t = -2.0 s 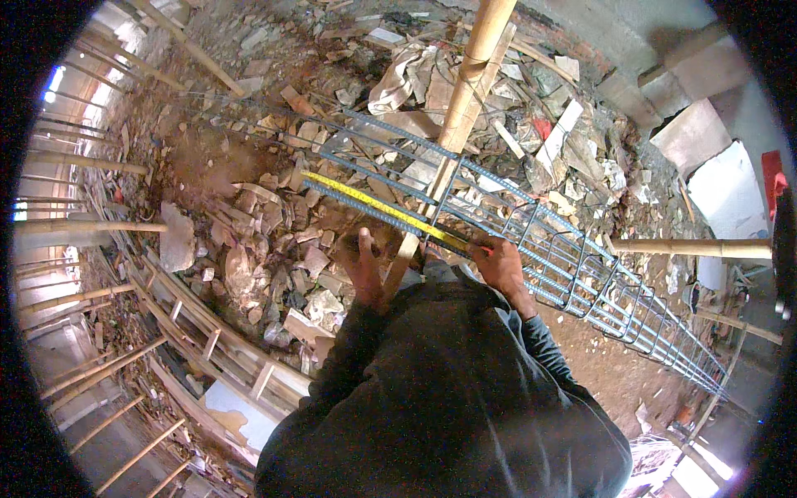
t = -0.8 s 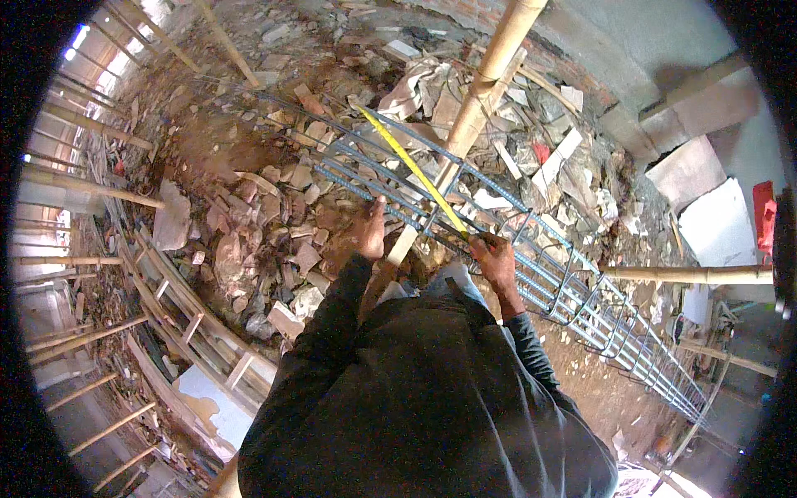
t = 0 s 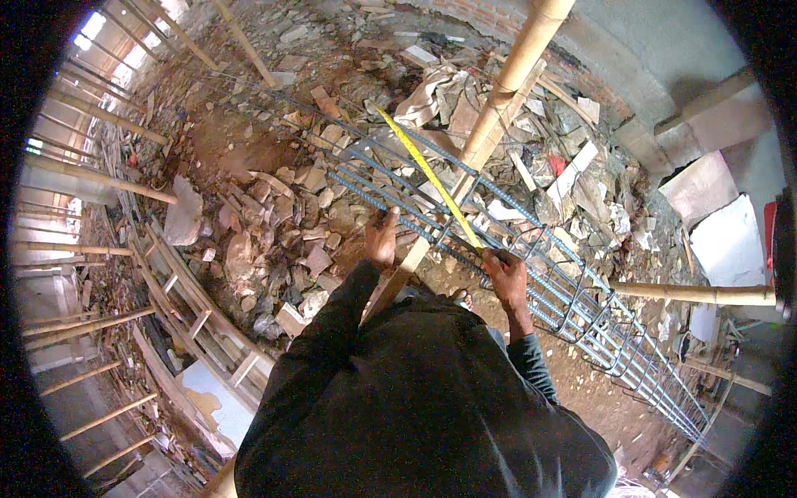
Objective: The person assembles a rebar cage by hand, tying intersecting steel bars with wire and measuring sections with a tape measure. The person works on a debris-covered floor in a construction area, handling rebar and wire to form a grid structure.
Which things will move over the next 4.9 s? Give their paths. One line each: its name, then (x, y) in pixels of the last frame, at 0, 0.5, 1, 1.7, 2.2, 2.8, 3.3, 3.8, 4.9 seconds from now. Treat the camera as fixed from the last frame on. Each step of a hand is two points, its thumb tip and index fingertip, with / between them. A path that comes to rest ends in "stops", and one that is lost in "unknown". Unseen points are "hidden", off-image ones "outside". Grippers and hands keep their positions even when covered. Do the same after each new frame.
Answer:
orange tape measure with yellow blade: (494, 258) (495, 260) (497, 263) (500, 272) (497, 267) (484, 255) (469, 221) (504, 259) (485, 259)
short wooden plank: hidden hidden hidden hidden (414, 274) (414, 274) (319, 355) (332, 163) (369, 159)
left hand: (398, 209)/(401, 211) (398, 214)/(400, 209) (393, 207)/(402, 206) (410, 216)/(416, 215) (386, 204)/(386, 206) (250, 337)/(247, 334) (325, 387)/(298, 367) (314, 159)/(322, 156) (357, 150)/(360, 153)
right hand: (486, 253)/(488, 256) (488, 256)/(490, 255) (491, 256)/(490, 260) (495, 265)/(492, 266) (490, 259)/(495, 269) (476, 244)/(477, 250) (456, 213)/(460, 217) (500, 249)/(499, 252) (476, 259)/(486, 253)

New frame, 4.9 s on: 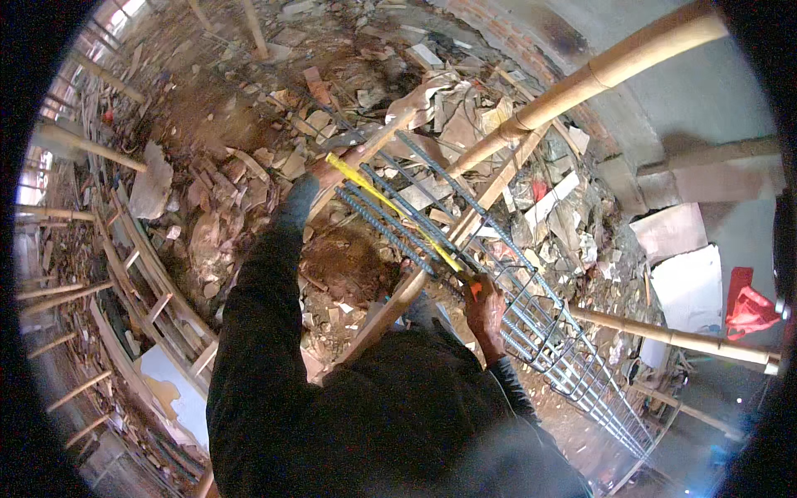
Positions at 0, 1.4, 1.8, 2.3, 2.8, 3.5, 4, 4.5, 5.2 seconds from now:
orange tape measure with yellow blade: (474, 286) (487, 278) (496, 273) (495, 272) (523, 269) (561, 208) (571, 160) (560, 166) (559, 168)
short wooden plank: (362, 157) (361, 155) (363, 158) (373, 149) (327, 138) (307, 266) (316, 322) (326, 324) (327, 326)
left hand: (360, 153)/(360, 155) (363, 151)/(364, 147) (363, 151)/(362, 147) (362, 151)/(366, 152) (321, 164)/(317, 150) (308, 294)/(304, 277) (316, 356)/(306, 340) (327, 356)/(314, 338) (326, 357)/(311, 343)
right hand: (466, 286)/(476, 280) (473, 273)/(483, 269) (483, 276)/(495, 267) (480, 275)/(491, 268) (504, 265)/(541, 243) (570, 197)/(566, 195) (562, 152)/(571, 154) (558, 156)/(562, 156) (556, 159)/(560, 158)

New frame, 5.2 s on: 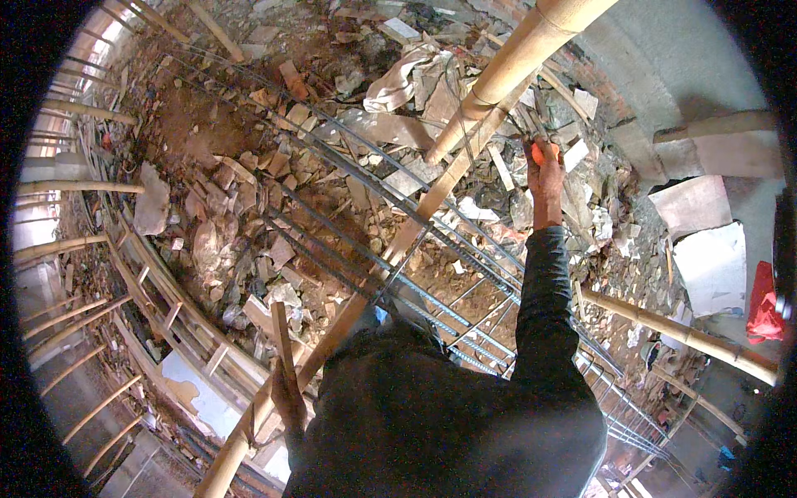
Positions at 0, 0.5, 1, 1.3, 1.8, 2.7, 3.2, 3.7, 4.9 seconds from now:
orange tape measure with yellow blade: (540, 152) (548, 151) (528, 161) (495, 154) (492, 142) stops
short wooden plank: (284, 349) (285, 349) (281, 348) (266, 375) (257, 382) (317, 398) (349, 361) (351, 297) hidden
left hand: (290, 374)/(278, 360) (289, 375)/(277, 357) (290, 378)/(278, 364) (284, 396)/(269, 388) (281, 399)/(268, 396) (332, 422)/(309, 412) (357, 378)/(345, 368) (380, 318)/(369, 301) (428, 342)/(423, 326)
right hand: (537, 141)/(542, 140) (545, 141)/(551, 140) (526, 151)/(528, 149) (503, 151)/(495, 150) (492, 185)/(497, 177) (400, 323)/(401, 312) (382, 396)/(380, 387) outside (459, 430)/(460, 431)

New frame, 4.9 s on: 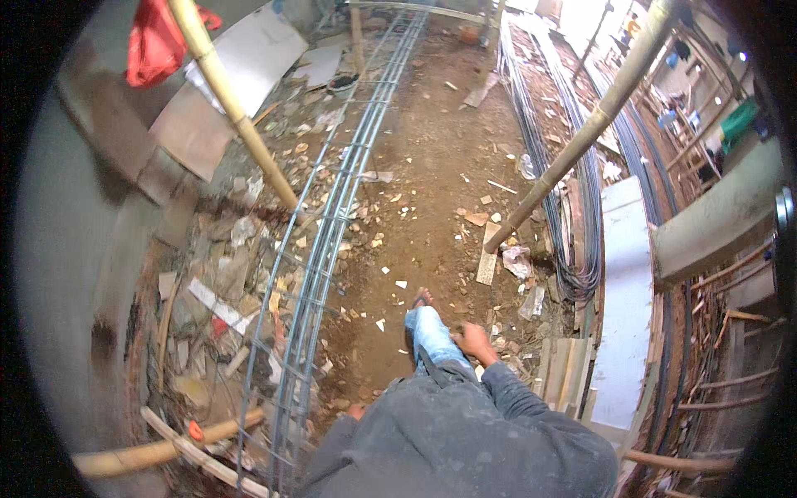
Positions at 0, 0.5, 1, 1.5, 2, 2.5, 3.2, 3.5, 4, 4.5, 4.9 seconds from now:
small pale wood block: (451, 86) (451, 86) (451, 86) (451, 86) (451, 86) (451, 86) (448, 86) (450, 60) (435, 58) (443, 65) (444, 60)
left hand: (373, 401)/(367, 404) (379, 297)/(374, 308) (432, 209)/(416, 203) (466, 124)/(460, 131) (463, 98)/(459, 104) (487, 86)/(475, 85) (469, 91)/(464, 99) (441, 81)/(447, 89) (438, 75)/(435, 81) (448, 83)/(445, 92) (446, 78)/(442, 81)
right hand: (448, 338)/(455, 328) (469, 327)/(472, 324) (476, 256)/(481, 257) (485, 134)/(489, 138) (483, 118)/(487, 121) (457, 104)/(456, 102) (450, 104)/(450, 105) (454, 77)/(451, 80) (468, 49)/(468, 51) (485, 33)/(488, 35) (484, 35)/(486, 36)

